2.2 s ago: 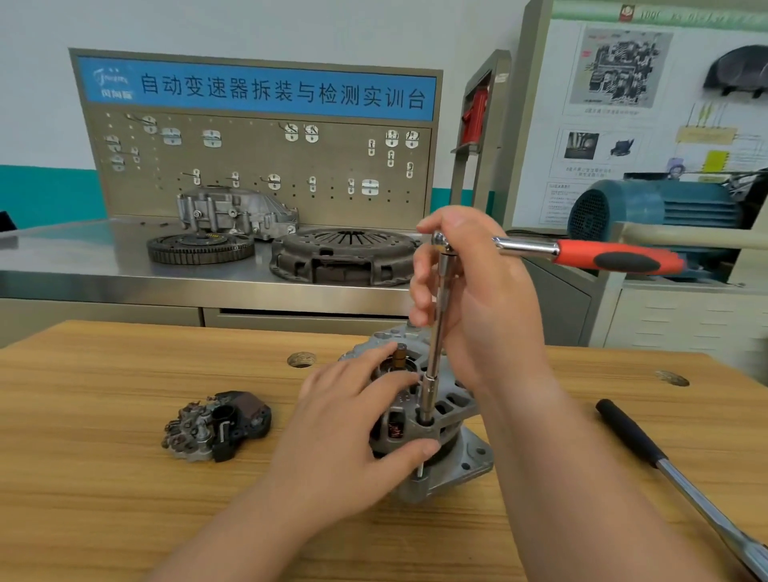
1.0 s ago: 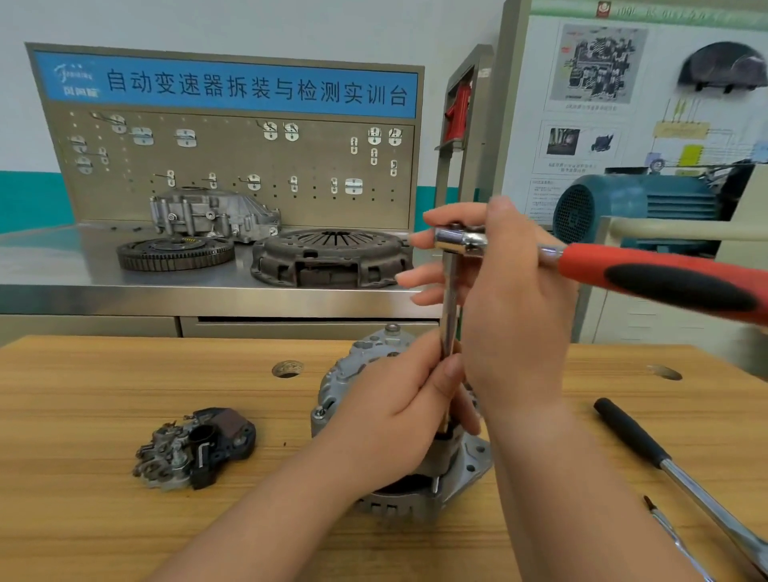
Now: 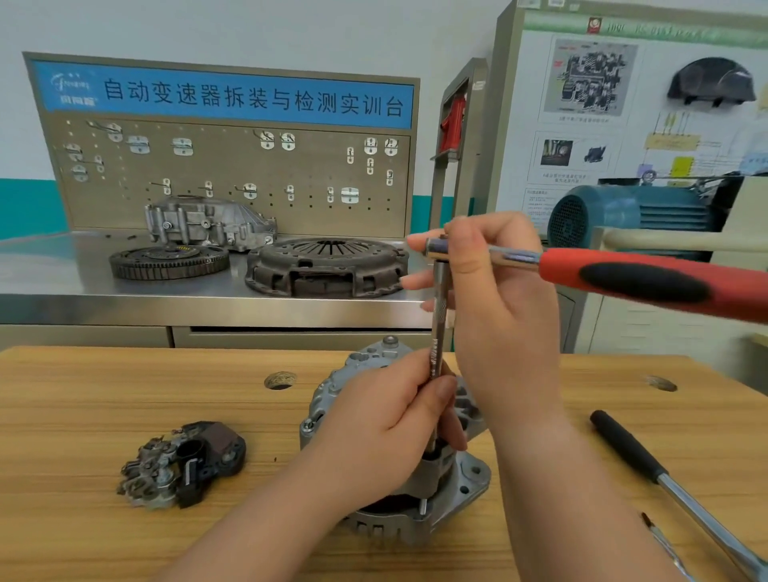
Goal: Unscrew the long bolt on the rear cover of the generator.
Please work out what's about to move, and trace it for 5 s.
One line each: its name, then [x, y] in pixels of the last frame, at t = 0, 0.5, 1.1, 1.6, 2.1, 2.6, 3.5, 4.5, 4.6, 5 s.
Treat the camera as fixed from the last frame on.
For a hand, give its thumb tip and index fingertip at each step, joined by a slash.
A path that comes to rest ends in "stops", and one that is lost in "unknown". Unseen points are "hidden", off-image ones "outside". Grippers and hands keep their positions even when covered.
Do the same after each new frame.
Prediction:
red-handled ratchet wrench with extension and socket: [546, 264] [560, 269] [562, 278] [555, 254] [470, 250] [515, 248] [570, 261] [535, 252] [539, 249] [569, 258]
right hand: [455, 213]/[446, 240] [471, 217]/[428, 221] [468, 224]/[442, 201] [489, 227]/[442, 188] [489, 231]/[409, 223] [494, 226]/[412, 214] [477, 227]/[452, 191] [495, 221]/[413, 218] [492, 227]/[420, 207] [473, 218]/[428, 192]

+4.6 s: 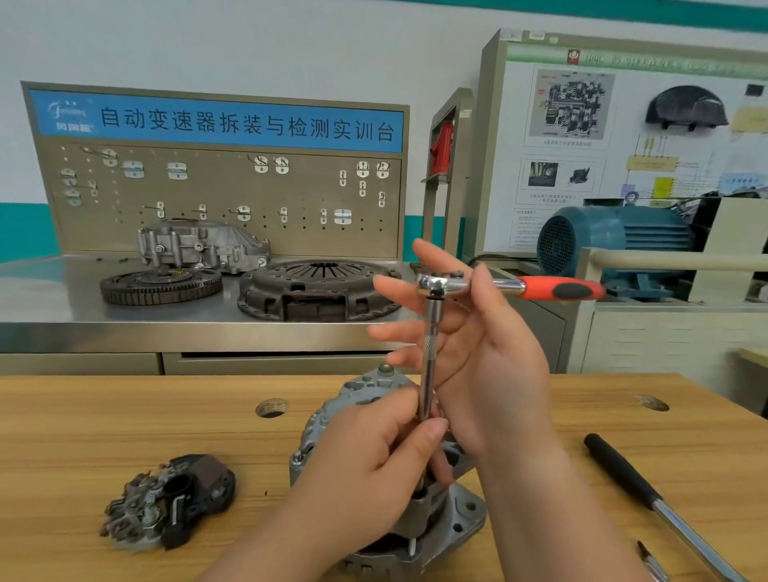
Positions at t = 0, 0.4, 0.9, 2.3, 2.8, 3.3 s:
red-handled ratchet wrench with extension and socket: [521, 287] [549, 297] [514, 331] [519, 283] [538, 305] [508, 331]
left hand: [441, 417]/[455, 437] [444, 419]/[460, 427] [446, 418]/[450, 430] [447, 414]/[461, 422] [443, 411]/[448, 418] [445, 419]/[454, 408]
right hand: [474, 268]/[406, 246] [455, 262]/[413, 233] [432, 285]/[402, 241] [482, 258]/[405, 251] [454, 257]/[415, 220] [420, 256]/[394, 209]

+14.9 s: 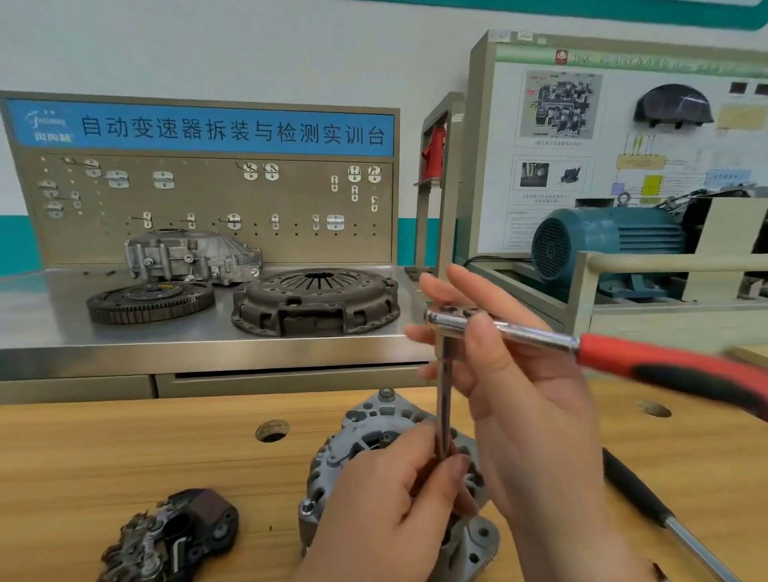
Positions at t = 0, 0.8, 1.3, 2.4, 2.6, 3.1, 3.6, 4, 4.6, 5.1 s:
red-handled ratchet wrench with extension and socket: [578, 348] [580, 339] [572, 361] [576, 361] [552, 317] [553, 313] [574, 330] [540, 381] [564, 368] [546, 382]
left hand: [460, 456]/[473, 465] [472, 456]/[478, 468] [474, 457]/[474, 457] [468, 455]/[472, 479] [467, 460]/[486, 458] [468, 459]/[486, 453] [468, 454]/[481, 460] [467, 455]/[474, 454] [466, 454]/[472, 461] [464, 454]/[469, 473]
right hand: [485, 310]/[450, 261] [497, 310]/[441, 261] [484, 308]/[437, 258] [489, 310]/[442, 247] [501, 302]/[422, 286] [505, 312]/[422, 288] [497, 316]/[431, 278] [428, 345]/[423, 273] [478, 324]/[434, 259] [456, 333]/[420, 267]

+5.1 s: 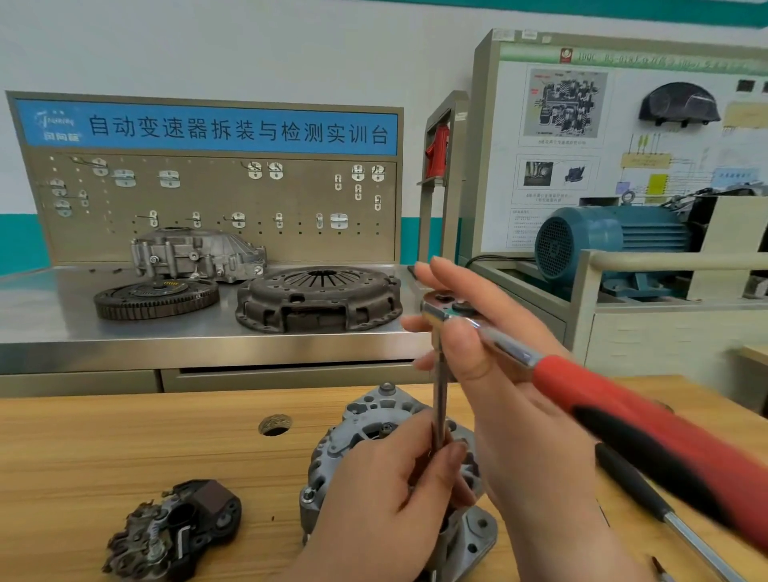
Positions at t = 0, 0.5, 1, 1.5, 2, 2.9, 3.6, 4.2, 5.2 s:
red-handled ratchet wrench with extension and socket: [540, 368] [553, 364] [549, 364] [557, 357] [574, 333] [542, 297] [573, 313] [562, 345] [549, 302]
left hand: [461, 442]/[466, 461] [461, 443]/[472, 447] [459, 441]/[465, 452] [462, 441]/[471, 442] [461, 443]/[473, 446] [462, 449]/[485, 431] [463, 450]/[473, 448] [461, 445]/[475, 443] [463, 448]/[485, 445]
right hand: [449, 316]/[417, 255] [441, 304]/[430, 244] [443, 311]/[429, 246] [436, 315]/[431, 253] [448, 304]/[433, 255] [496, 300]/[421, 273] [450, 283]/[413, 249] [457, 305]/[441, 241] [494, 285]/[430, 267]

